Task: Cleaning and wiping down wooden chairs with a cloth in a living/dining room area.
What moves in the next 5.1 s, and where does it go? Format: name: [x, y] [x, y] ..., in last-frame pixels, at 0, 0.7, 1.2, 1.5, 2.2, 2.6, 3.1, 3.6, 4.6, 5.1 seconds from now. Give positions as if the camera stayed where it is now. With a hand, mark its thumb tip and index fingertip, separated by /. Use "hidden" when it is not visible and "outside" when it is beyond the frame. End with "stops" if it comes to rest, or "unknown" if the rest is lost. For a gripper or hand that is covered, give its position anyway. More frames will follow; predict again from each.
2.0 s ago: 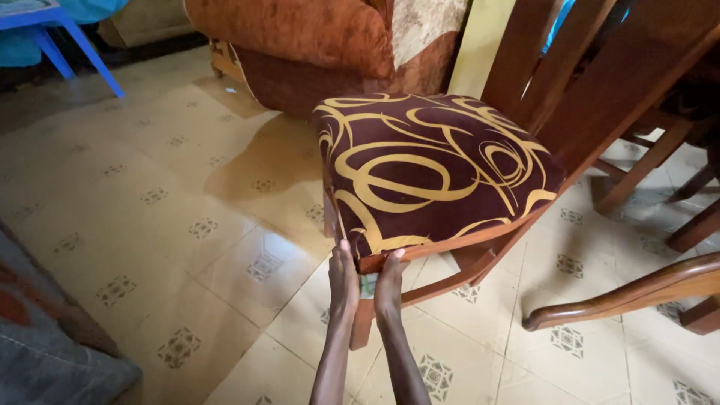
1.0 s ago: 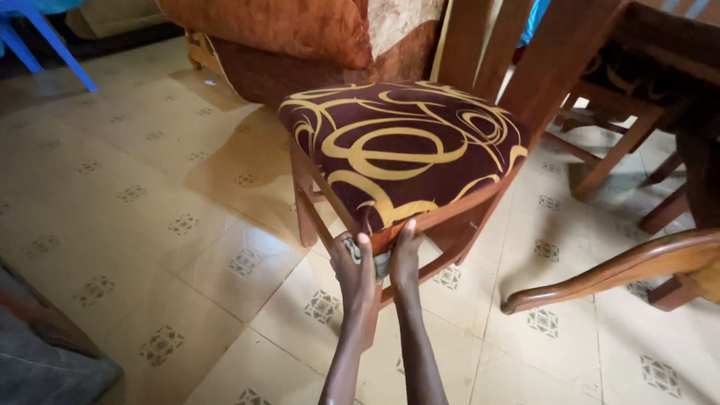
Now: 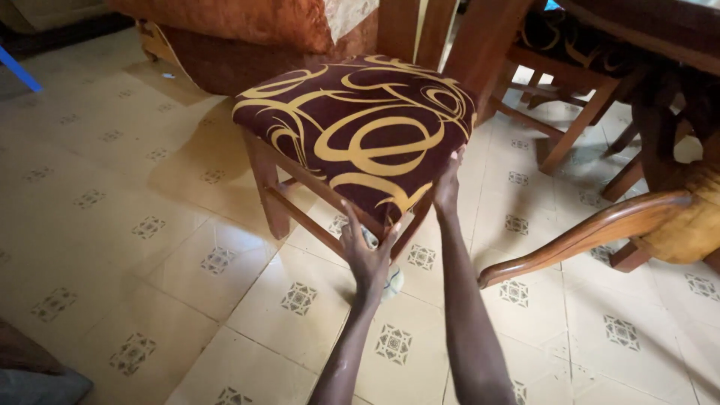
wooden chair with maroon and gold seat: [362, 129] [383, 133] [384, 134] [387, 133] [409, 146] [407, 153] stops
checked cleaning cloth: [385, 270] [401, 253] [334, 210] [336, 215] [381, 253] [395, 305] [444, 282] [453, 241] [290, 202] [320, 209]
left hand: [400, 228]/[343, 202] [399, 229]/[375, 202] [308, 177]/[323, 179] [294, 177]/[326, 179] [362, 221]/[364, 214] [406, 279]/[419, 239] [413, 274]/[435, 268] [407, 245]/[420, 232] [301, 206]/[258, 191] [326, 210]/[285, 199]
right hand: [455, 155]/[466, 144] [471, 232]/[452, 222] [395, 210]/[370, 192] [399, 209]/[377, 187] [449, 238]/[412, 225] [419, 298]/[392, 294] [471, 303]/[470, 292] [468, 236]/[484, 243] [303, 223]/[302, 221] [337, 237]/[334, 226]

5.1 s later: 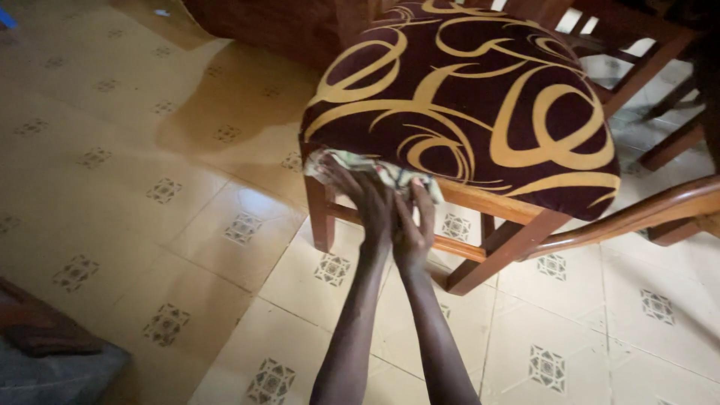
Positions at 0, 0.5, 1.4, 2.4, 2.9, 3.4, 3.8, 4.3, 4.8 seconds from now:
checked cleaning cloth: [376, 172] [508, 204] [621, 219] [585, 232] [574, 237] [539, 239] [562, 247] [540, 252] [528, 254]
left hand: [382, 173]/[334, 160] [533, 215]/[478, 191] [615, 256]/[604, 218] [523, 233]/[519, 224] [531, 234]/[529, 223] [511, 221]/[503, 223] [558, 254]/[550, 235] [571, 289]/[554, 261] [537, 280]/[537, 257]
right hand: [395, 205]/[395, 193] [524, 237]/[538, 223] [613, 243]/[623, 220] [574, 240]/[590, 232] [560, 243]/[576, 236] [561, 250]/[576, 245] [566, 257]/[581, 253] [534, 271]/[535, 267] [542, 279]/[528, 270]

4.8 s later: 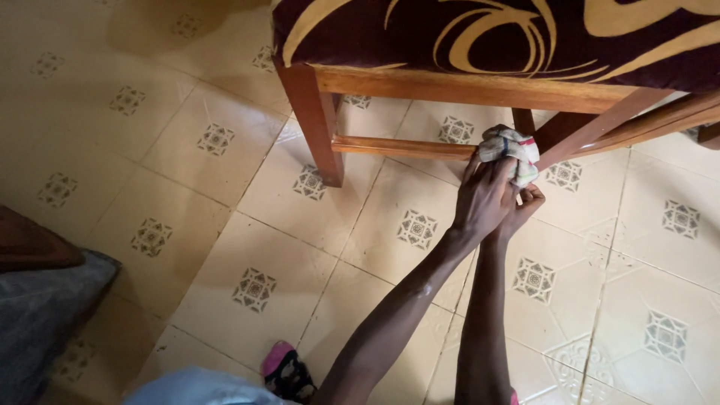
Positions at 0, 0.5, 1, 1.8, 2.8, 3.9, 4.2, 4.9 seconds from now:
checked cleaning cloth: [510, 152] [406, 145] [357, 132] [335, 127] [310, 137] [423, 99] [568, 108] [611, 105]
left hand: [512, 182]/[513, 155] [411, 162]/[403, 142] [349, 151]/[336, 122] [321, 150]/[322, 139] [293, 147]/[293, 138] [301, 122]/[284, 104] [285, 103]/[278, 85] [278, 92]/[267, 79]
right hand: [525, 181]/[511, 171] [439, 148]/[449, 160] [369, 139]/[380, 144] [328, 139]/[346, 141] [314, 154]/[327, 145] [391, 99]/[444, 85] [545, 104]/[596, 100] [590, 115]/[637, 95]

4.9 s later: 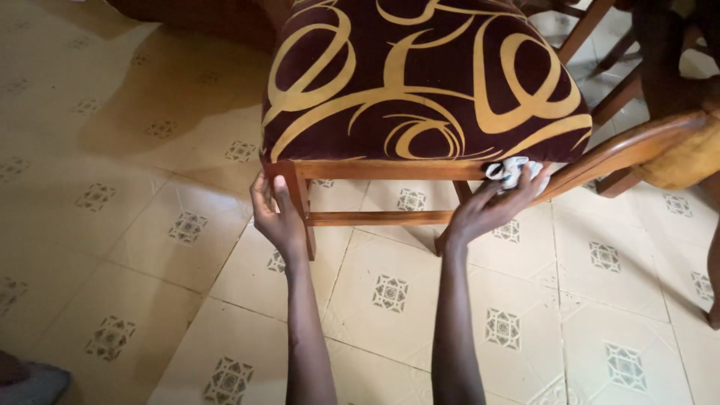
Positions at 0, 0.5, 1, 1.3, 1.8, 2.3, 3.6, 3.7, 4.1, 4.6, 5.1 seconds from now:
checked cleaning cloth: [514, 172] [323, 173] [299, 188] [496, 69] [510, 40] [463, 41] outside outside outside outside outside
left hand: [280, 178]/[268, 170] [275, 186]/[270, 178] [260, 192]/[275, 179] [411, 81]/[413, 66] [350, 30]/[324, 21] [380, 29]/[314, 19] [393, 24]/[332, 10] [405, 9]/outside outside outside [450, 12]/outside
right hand: [503, 180]/[527, 165] [311, 181]/[316, 160] [292, 211]/[294, 194] [493, 98]/[527, 65] [484, 62]/[531, 37] [458, 62]/[472, 42] outside outside outside outside outside

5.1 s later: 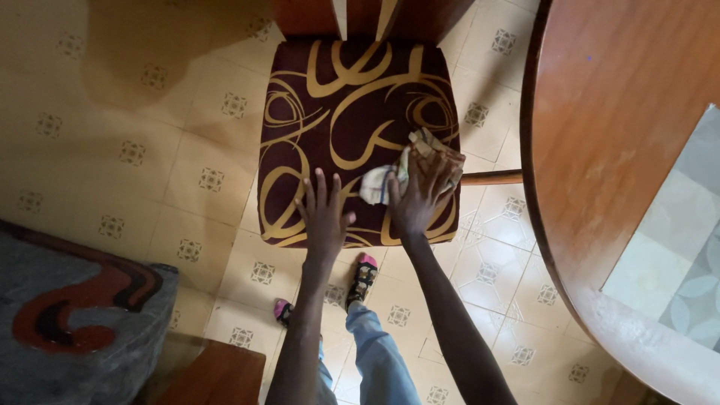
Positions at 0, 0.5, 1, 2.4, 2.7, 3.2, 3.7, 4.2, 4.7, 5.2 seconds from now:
checked cleaning cloth: [414, 169] [398, 188] [379, 142] [332, 107] [356, 120] [371, 59] [303, 103] [261, 73] [308, 137] [244, 205]
left hand: [353, 205]/[335, 176] [357, 214]/[335, 173] [357, 217]/[336, 172] [335, 204]/[320, 156] [340, 191]/[312, 148] [343, 185]/[304, 130] [335, 179]/[302, 149] [299, 200]/[284, 174] [273, 217]/[285, 205] [229, 217]/[233, 218]
right hand: [387, 178]/[413, 155] [387, 206]/[395, 182] [369, 163]/[374, 139] [328, 124]/[326, 97] [345, 155]/[358, 117] [356, 56]/[375, 31] [296, 134]/[303, 95] [239, 93]/[259, 58] [301, 157]/[308, 128] [244, 233]/[238, 211]

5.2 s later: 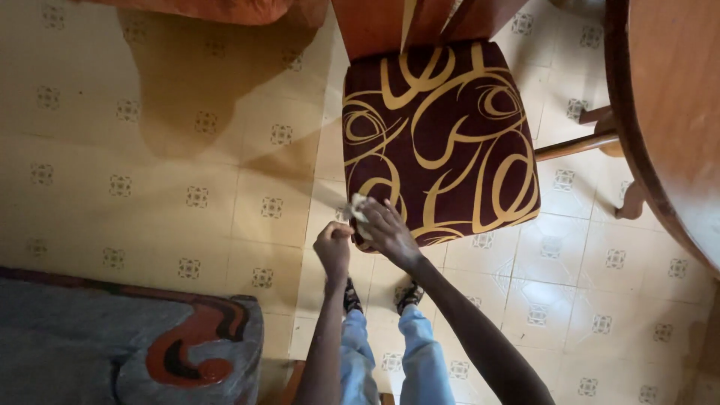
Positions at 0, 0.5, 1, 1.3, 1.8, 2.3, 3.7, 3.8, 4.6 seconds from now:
checked cleaning cloth: [363, 214] [404, 139] [429, 219] [530, 170] [517, 180] [505, 189] [614, 380] [596, 377] [151, 363]
left hand: [343, 229]/[348, 229] [378, 227]/[355, 209] [379, 213]/[363, 203] [409, 220]/[383, 202] [433, 227]/[414, 213] [456, 238]/[444, 222] outside/[581, 340] [600, 402]/[547, 333] outside
right hand: [366, 239]/[360, 220] [402, 152]/[406, 137] [430, 233]/[430, 217] [515, 172]/[526, 163] [422, 270]/[423, 256] [496, 203]/[500, 188] [651, 361]/[614, 345] [647, 354]/[606, 334] [366, 308]/[318, 282]

